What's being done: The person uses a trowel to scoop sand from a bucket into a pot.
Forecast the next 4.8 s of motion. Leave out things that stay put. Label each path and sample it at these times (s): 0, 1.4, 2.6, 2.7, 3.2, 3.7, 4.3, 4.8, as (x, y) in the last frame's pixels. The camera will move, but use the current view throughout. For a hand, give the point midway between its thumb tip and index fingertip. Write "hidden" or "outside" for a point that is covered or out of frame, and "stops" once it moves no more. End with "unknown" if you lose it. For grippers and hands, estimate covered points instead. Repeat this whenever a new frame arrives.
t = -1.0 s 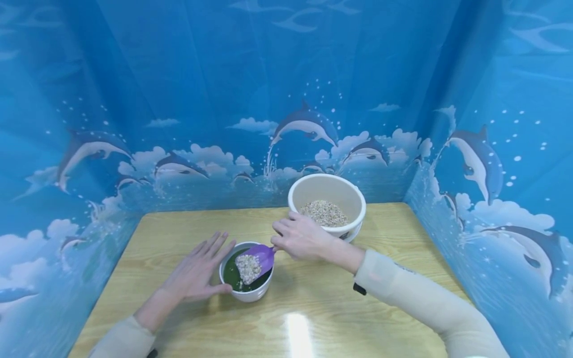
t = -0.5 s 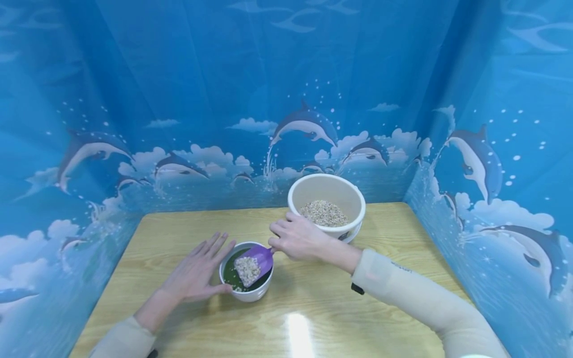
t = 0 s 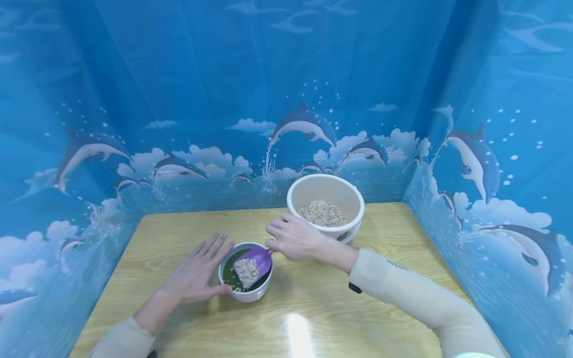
purple plastic trowel: (257, 262) (251, 255) (250, 251) (251, 250) (256, 248) (255, 248) (262, 245) (278, 235)
right hand: (269, 249) (263, 242) (263, 238) (264, 237) (270, 233) (269, 232) (278, 228) (295, 222)

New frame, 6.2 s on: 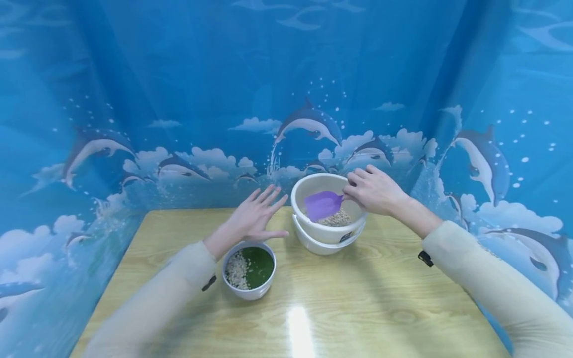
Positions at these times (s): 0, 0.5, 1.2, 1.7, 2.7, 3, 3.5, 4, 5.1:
purple plastic trowel: (324, 205) (330, 201) (335, 199) (336, 202) (338, 205) (337, 207) (334, 211) (330, 214) (328, 217)
left hand: (287, 213) (299, 208) unknown
right hand: (346, 197) (350, 194) (353, 192) (350, 190) (350, 192) (349, 194) (346, 199) (340, 204) (337, 206)

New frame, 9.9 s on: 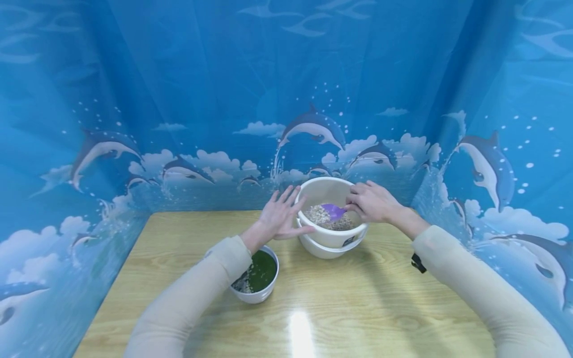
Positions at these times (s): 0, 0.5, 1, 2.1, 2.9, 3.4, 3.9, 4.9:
purple plastic trowel: (331, 212) (333, 211) (333, 211) (333, 209) (327, 211) (321, 217) (314, 223) (295, 235)
right hand: (346, 209) (348, 208) (349, 207) (349, 205) (343, 208) (337, 213) (329, 218) (310, 227)

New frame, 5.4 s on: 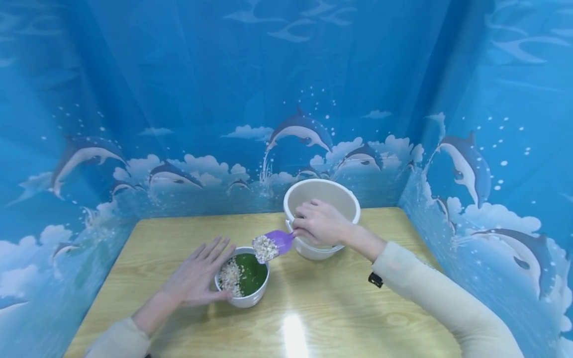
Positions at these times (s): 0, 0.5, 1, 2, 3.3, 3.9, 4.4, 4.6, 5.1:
purple plastic trowel: (277, 243) (272, 249) (269, 252) (266, 253) (260, 252) (259, 252) (260, 253) (261, 253) (265, 252)
right hand: (292, 234) (288, 239) (283, 241) (279, 242) (273, 241) (272, 241) (272, 242) (274, 242) (277, 241)

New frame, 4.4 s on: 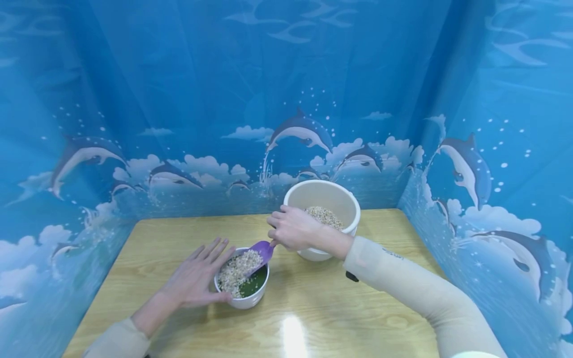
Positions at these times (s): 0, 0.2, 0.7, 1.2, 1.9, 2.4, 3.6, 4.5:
purple plastic trowel: (260, 254) (261, 254) (265, 253) (267, 253) (269, 250) (277, 245) (299, 235) (315, 211)
right hand: (272, 243) (273, 243) (277, 242) (280, 241) (284, 237) (293, 234) (319, 224) (336, 203)

